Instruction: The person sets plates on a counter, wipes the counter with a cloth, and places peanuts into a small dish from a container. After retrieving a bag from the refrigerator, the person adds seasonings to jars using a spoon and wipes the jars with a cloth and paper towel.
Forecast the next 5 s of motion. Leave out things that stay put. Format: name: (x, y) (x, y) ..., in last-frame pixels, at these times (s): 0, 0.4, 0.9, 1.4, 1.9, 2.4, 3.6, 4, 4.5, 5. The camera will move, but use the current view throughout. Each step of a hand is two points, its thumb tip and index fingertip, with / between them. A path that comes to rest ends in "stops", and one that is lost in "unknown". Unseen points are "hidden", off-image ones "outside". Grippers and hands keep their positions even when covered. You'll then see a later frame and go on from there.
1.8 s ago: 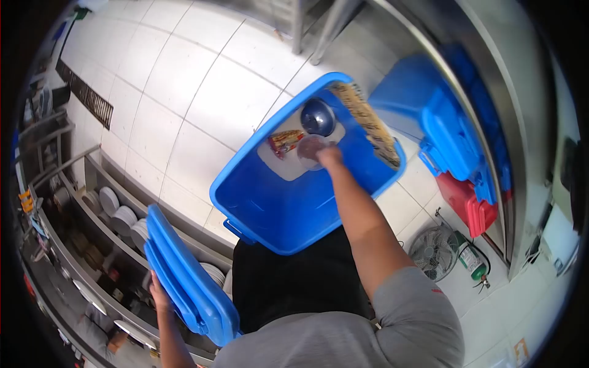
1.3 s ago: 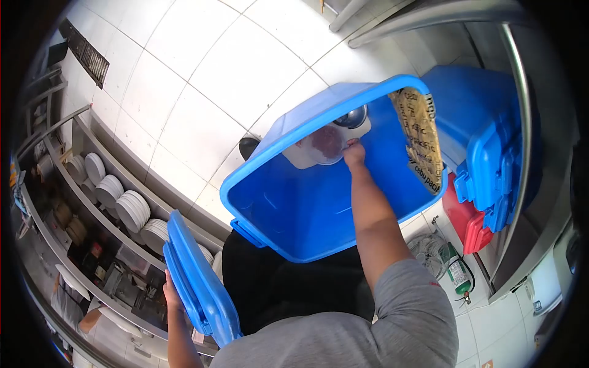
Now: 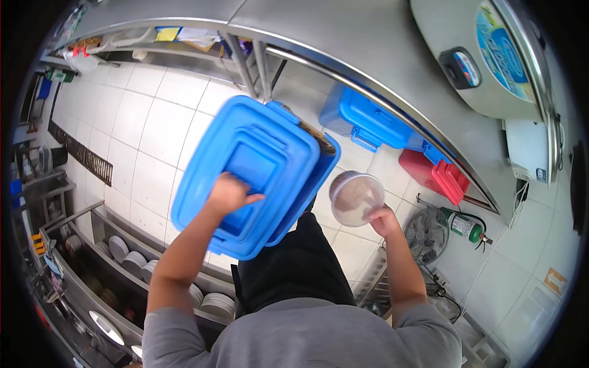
blue storage bin lid: (245, 177) (290, 175) (292, 162) (304, 141) (301, 130) (301, 123) (280, 79) (280, 79) hidden hidden
blue storage bin: (311, 184) (277, 237) (275, 227) (314, 211) (265, 168) (261, 163) hidden hidden hidden hidden
clear tub of peanuts: (355, 198) (379, 218) (384, 214) (376, 212) (318, 206) (318, 179) outside (82, 20) (71, 39) hidden
clear round tub lid: (358, 200) (382, 219) (384, 215) (378, 214) (319, 206) (319, 180) outside (97, 18) hidden outside
left hand: (259, 198)/(239, 195) (296, 194)/(275, 188) (291, 188)/(270, 175) (328, 145)/(309, 142) (279, 99)/(247, 91) (275, 109)/(255, 95) outside unknown
right hand: (372, 215)/(365, 202) (395, 234)/(394, 227) (401, 229)/(395, 215) (396, 227)/(389, 214) (333, 218)/(327, 206) (338, 188)/(334, 186) unknown

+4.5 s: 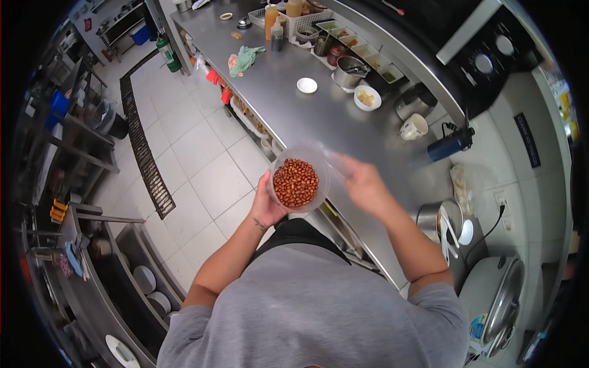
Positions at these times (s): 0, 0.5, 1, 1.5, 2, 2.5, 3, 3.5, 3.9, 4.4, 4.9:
clear tub of peanuts: (299, 180) (285, 109) (271, 83) (284, 86) stops
clear round tub lid: (322, 158) (350, 131) (350, 131) (350, 131) (350, 131) (350, 131) (350, 131) (350, 131) (350, 131) (350, 131) (341, 111)
small white dish: (306, 86) (306, 86) (312, 69) (302, 70) (292, 71) (272, 54) (220, 27) (211, 29) (215, 23) stops
left hand: (268, 169)/(297, 168) (260, 95)/(287, 99) (251, 70)/(273, 75) (266, 70)/(286, 79) (259, 70)/(259, 73) (263, 45)/(269, 48) (213, 26)/(215, 27) (207, 29)/(205, 30) (208, 21)/(204, 22) (238, 16)/(240, 13) (246, 50)/(251, 50)
right hand: (346, 181)/(333, 155) (313, 93)/(312, 74) (303, 75)/(314, 57) (285, 89)/(285, 74) (287, 76)/(297, 60) (280, 70)/(284, 64) (280, 80)/(281, 79) (282, 78)/(285, 76) (283, 52)/(280, 54) (284, 8)/(294, 7) (322, 113)/(325, 111)

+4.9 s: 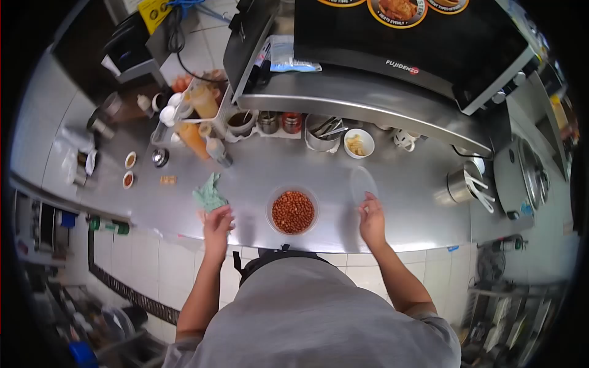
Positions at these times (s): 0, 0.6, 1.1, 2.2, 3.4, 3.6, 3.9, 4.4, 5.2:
clear tub of peanuts: (293, 211) (292, 206) (287, 205) (443, 323) (460, 269) (455, 256) hidden hidden hidden
clear round tub lid: (364, 188) (293, 197) (289, 203) (449, 325) (466, 266) (461, 255) hidden hidden hidden
left hand: (228, 215)/(228, 207) (279, 218)/(261, 200) (274, 215)/(258, 199) (440, 288)/(433, 286) (452, 243)/(451, 242) (457, 242)/(456, 241) (454, 241)/(455, 241) (451, 243)/(451, 243) (420, 279)/(414, 279)
right hand: (361, 211)/(362, 208) (309, 187)/(312, 171) (306, 193)/(307, 179) (453, 333)/(448, 326) (472, 266)/(466, 265) (466, 252)/(461, 249) (462, 241)/(460, 239) (460, 243)/(461, 239) (504, 194)/(501, 185)

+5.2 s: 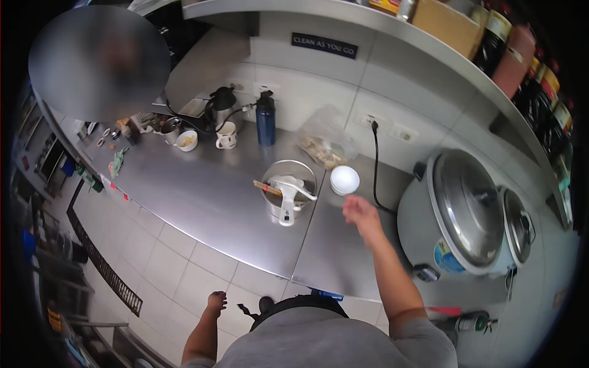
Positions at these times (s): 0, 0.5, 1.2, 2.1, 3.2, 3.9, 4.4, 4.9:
clear plastic bag of food: (325, 144) (318, 131) (89, 205) (58, 220) (44, 170) (47, 149) (62, 124) (70, 109)
left hand: (226, 294)/(225, 293) (247, 348)/(246, 349) (106, 269)/(104, 264) (47, 221)/(47, 221) (46, 173)/(45, 172) (43, 146)/(44, 146) (61, 121)/(62, 121) (71, 96)/(72, 95)
right hand: (344, 210)/(347, 199) (335, 113)/(332, 111) (97, 173)/(95, 167) (61, 203)/(61, 203) (39, 164)/(38, 164) (47, 140)/(47, 141) (61, 122)/(63, 123) (69, 108)/(72, 107)

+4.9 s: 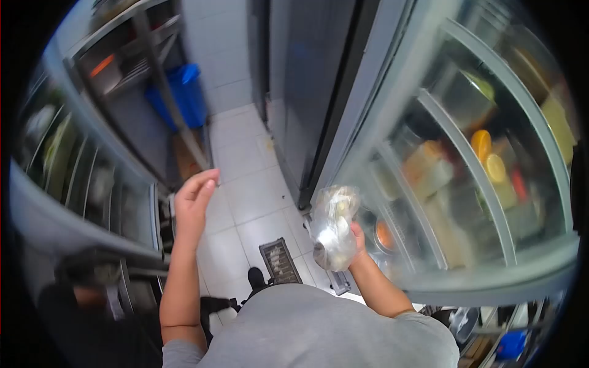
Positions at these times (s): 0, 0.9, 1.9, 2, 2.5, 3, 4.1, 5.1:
clear plastic bag of food: (335, 226) (308, 177) (297, 161) (285, 172) (260, 187) (404, 200) (377, 189) (388, 177)
dark solid refrigerator door: (308, 92) (245, 49) (224, 52) (251, 27) (340, 26) (327, 86) stops
glass refrigerator door: (456, 166) (456, 166) (421, 146) (421, 144) (396, 184) stops
left hand: (217, 182)/(220, 172) (215, 20)/(222, 16) (185, 31)/(191, 28) (196, 24)/(201, 25) (326, 21)/(322, 23) (331, 22)/(326, 24) (329, 22)/(327, 25) (324, 21)/(320, 25)
right hand: (352, 225)/(327, 217) (313, 164)/(323, 161) (295, 151)/(306, 155) (281, 159)/(293, 161) (259, 176)/(279, 182) (412, 216)/(423, 195) (392, 193)/(391, 187) (333, 366)/(331, 366)

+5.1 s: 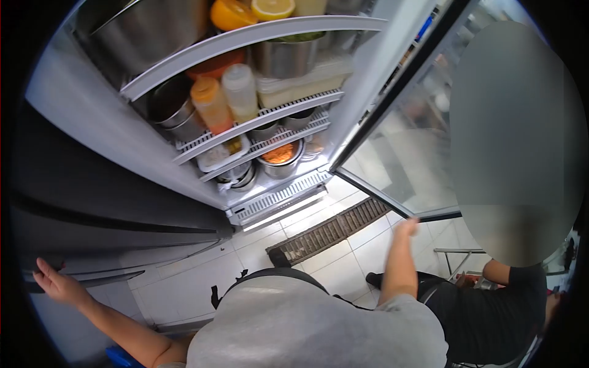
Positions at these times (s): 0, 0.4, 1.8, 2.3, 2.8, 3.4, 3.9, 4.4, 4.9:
glass refrigerator door: (437, 133) (453, 128) hidden hidden (238, 82) (238, 82) (238, 82) hidden hidden
right hand: (411, 213)/(410, 214) (521, 179)/(517, 181) unknown

